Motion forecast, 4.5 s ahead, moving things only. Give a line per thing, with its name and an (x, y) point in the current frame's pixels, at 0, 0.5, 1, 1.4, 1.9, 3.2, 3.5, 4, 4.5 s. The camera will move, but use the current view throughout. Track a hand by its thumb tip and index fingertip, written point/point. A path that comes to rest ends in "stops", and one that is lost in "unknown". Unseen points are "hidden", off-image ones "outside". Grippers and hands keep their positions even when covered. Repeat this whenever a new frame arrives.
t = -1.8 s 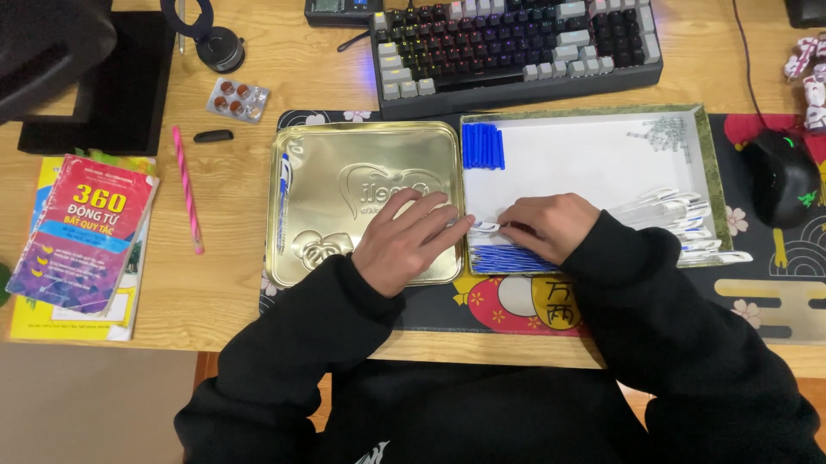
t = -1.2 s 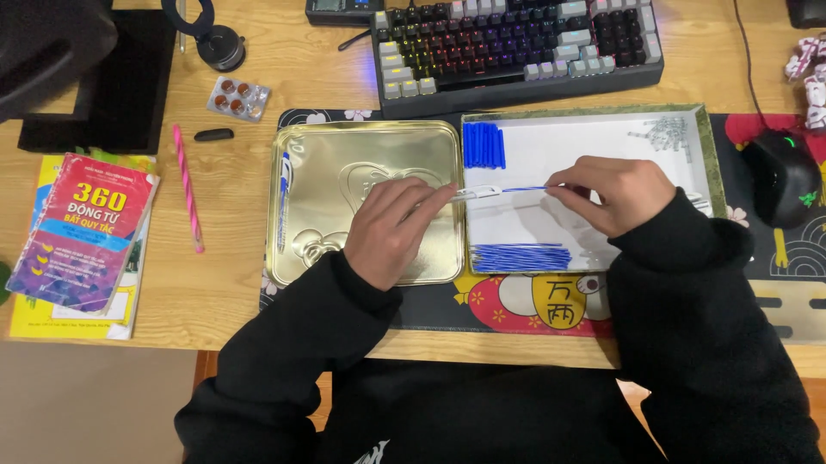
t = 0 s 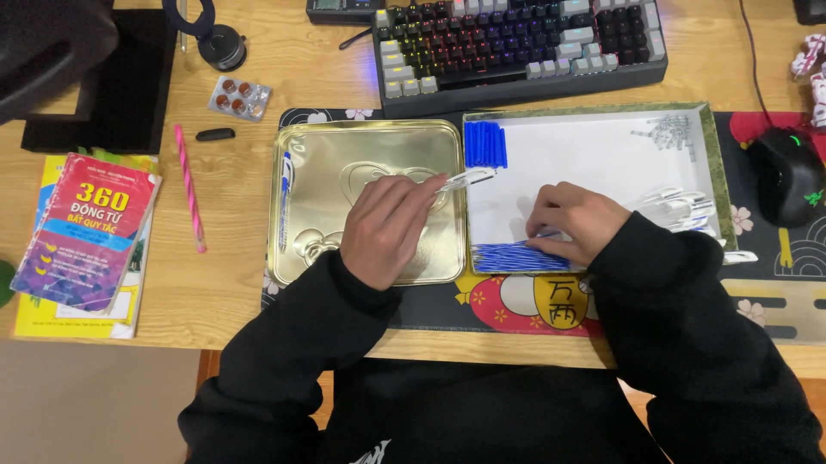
clear pen barrel with white clip: (460, 182) (460, 182) (462, 183) (469, 195) (485, 229) (488, 223) (490, 224) (493, 230) (518, 238)
left hand: (427, 199)/(445, 181) (431, 201)/(446, 182) (432, 202)/(448, 182) (438, 208)/(456, 192) (449, 228)/(474, 217) (438, 215)/(475, 210) (443, 216)/(477, 209) (450, 227)/(480, 215) (477, 251)/(483, 231)
right hand: (530, 243)/(535, 234) (528, 253)/(528, 247) (530, 252)/(531, 248) (526, 241)/(529, 232) (515, 241)/(513, 227) (620, 160)/(640, 141) (692, 115)/(712, 118) (588, 204)/(579, 177) (565, 242)/(541, 216)

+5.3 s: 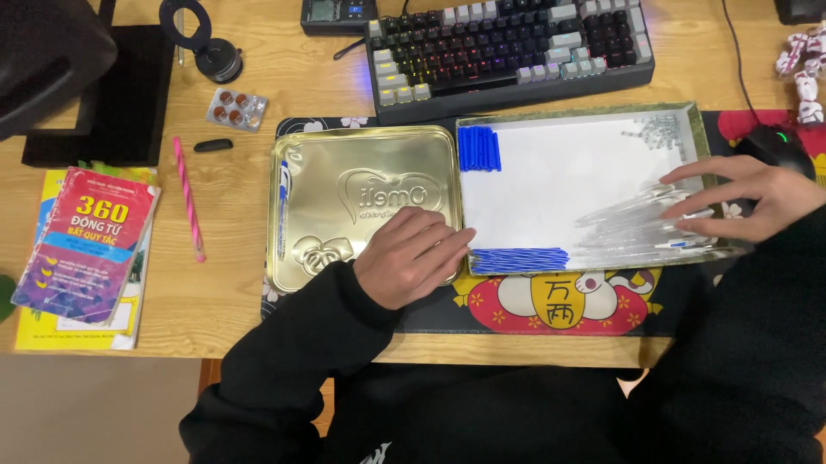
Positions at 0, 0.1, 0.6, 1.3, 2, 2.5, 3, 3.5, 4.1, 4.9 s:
clear pen barrel with white clip: (283, 208) (283, 208) (283, 208) (283, 208) (283, 208) (283, 208) (283, 208) (283, 208) (314, 199) (349, 188)
left hand: (463, 246)/(469, 232) (463, 247)/(469, 233) (460, 244)/(466, 230) (443, 224)/(447, 213) (444, 227)/(449, 216) (421, 221)/(427, 194) (445, 243)/(449, 196) (411, 216)/(411, 178) (328, 195)/(292, 161) (349, 196)/(345, 192)
right hand: (693, 229)/(668, 214) (697, 229)/(673, 215) (644, 165)/(640, 136) (574, 128)/(593, 65) (577, 129)/(594, 67) (579, 132)/(593, 67) (581, 130)/(593, 63) stops

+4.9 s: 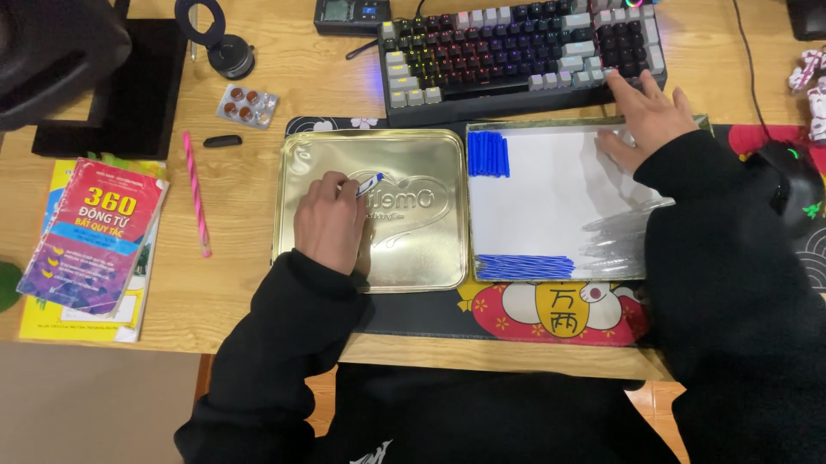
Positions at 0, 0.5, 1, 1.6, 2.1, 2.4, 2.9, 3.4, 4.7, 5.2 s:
clear pen barrel with white clip: (361, 189) (416, 172) (469, 213) (473, 206) (484, 206) (481, 207) (477, 208) (479, 206) (491, 252) (465, 234)
left hand: (360, 197)/(355, 193) (391, 193)/(412, 163) (460, 225)/(480, 196) (454, 223)/(476, 184) (465, 230)/(490, 183) (456, 233)/(483, 188) (454, 234)/(481, 189) (458, 231)/(482, 189) (462, 254)/(506, 229) (455, 242)/(483, 212)
right hand: (599, 135)/(611, 73) (562, 160)/(549, 121) (480, 250)/(491, 257) (463, 283)/(486, 288) (462, 289)/(479, 292) (459, 295)/(476, 303) (465, 286)/(479, 291) (462, 286)/(477, 291) (510, 224)/(525, 255) (580, 180)/(574, 212)

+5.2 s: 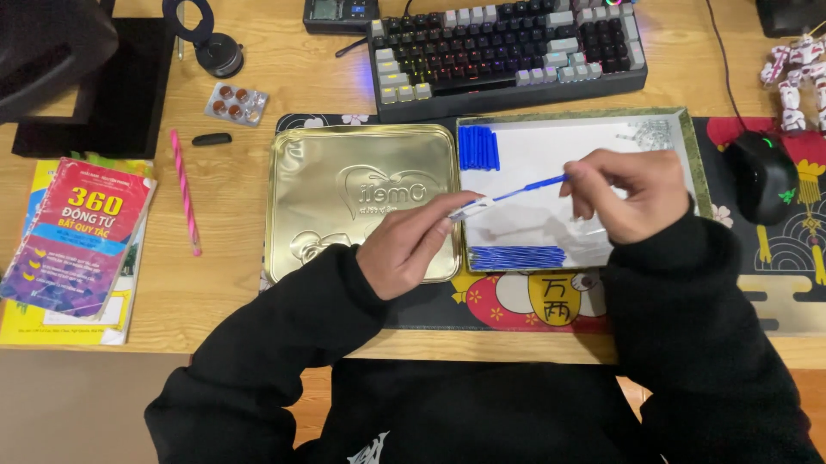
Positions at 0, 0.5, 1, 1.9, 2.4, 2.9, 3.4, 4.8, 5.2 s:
blue pen plunger tube: (545, 183) (527, 162) (525, 139) (497, 156) (496, 150) hidden hidden hidden hidden
left hand: (448, 226)/(475, 197) (448, 225)/(485, 195) (448, 216)/(482, 184) (455, 222)/(486, 191) (454, 221)/(485, 189) (454, 224)/(483, 194) (454, 223)/(483, 192) (454, 224)/(475, 176) (454, 224)/(476, 178)
right hand: (567, 162)/(563, 195) (549, 142)/(544, 160) (535, 142)/(533, 136) (514, 175)/(497, 150) (504, 166)/(492, 144) (500, 170)/(492, 145) (495, 169)/(493, 135) (500, 158)/(494, 146) (501, 158)/(493, 143)

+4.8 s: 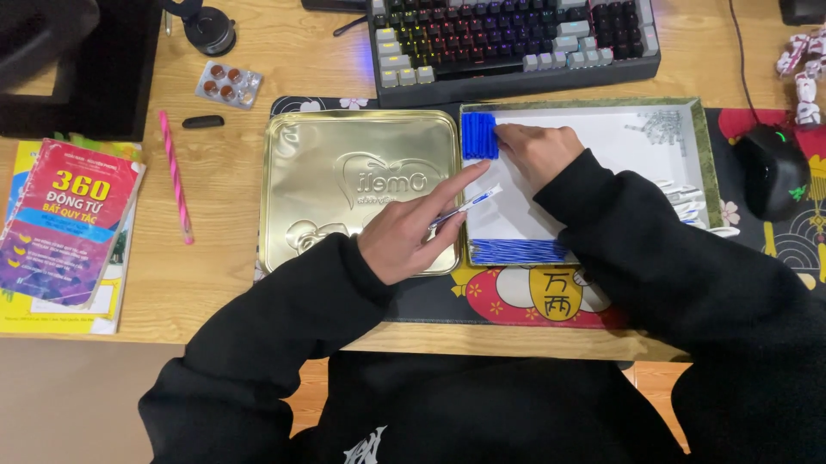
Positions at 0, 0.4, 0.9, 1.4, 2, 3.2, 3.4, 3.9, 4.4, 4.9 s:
clear pen barrel with white clip: (462, 208) (462, 208) (461, 206) (468, 208) (476, 209) (439, 202) (440, 201) hidden hidden hidden
thin blue ink refill: hidden hidden hidden hidden hidden (514, 199) (511, 205) (510, 237) hidden hidden
left hand: (459, 216)/(482, 167) (458, 217)/(484, 169) (457, 217)/(483, 178) (456, 203)/(479, 202) (460, 204)/(469, 203) (420, 204)/(473, 186) (435, 204)/(479, 184) (441, 207)/(476, 183) stops
right hand: (505, 146)/(499, 134) (507, 147)/(499, 130) (519, 139)/(519, 127) (499, 221)/(491, 200) (497, 210)/(491, 202) (558, 216)/(546, 194) (537, 218)/(532, 202) (518, 236)/(518, 230) (514, 239)/(512, 232) (511, 248)/(507, 240)

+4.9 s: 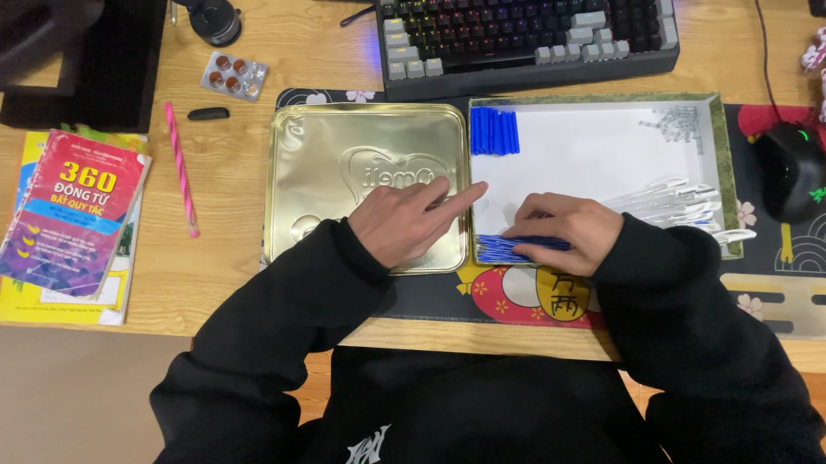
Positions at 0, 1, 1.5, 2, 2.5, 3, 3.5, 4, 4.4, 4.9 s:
clear pen barrel with white clip: hidden (470, 214) (469, 211) (468, 209) (467, 206) (471, 211) (478, 211) (501, 217) (520, 221) (652, 212)
left hand: (450, 208)/(484, 184) (458, 209)/(489, 206) (489, 226)/(491, 221) (481, 222)/(492, 217) (451, 191)/(487, 190) (447, 191)/(488, 191) (433, 193)/(481, 192) (488, 236)/(523, 213) (491, 236)/(510, 202) (471, 213)/(500, 189)
right hand: (517, 249)/(513, 240) (506, 232)/(498, 214) (499, 233)/(491, 227) (502, 229)/(494, 227) (664, 134)/(667, 139) (709, 106)/(718, 114) (712, 107)/(715, 113) (508, 250)/(507, 235) (570, 224)/(555, 205) (714, 204)/(690, 191)

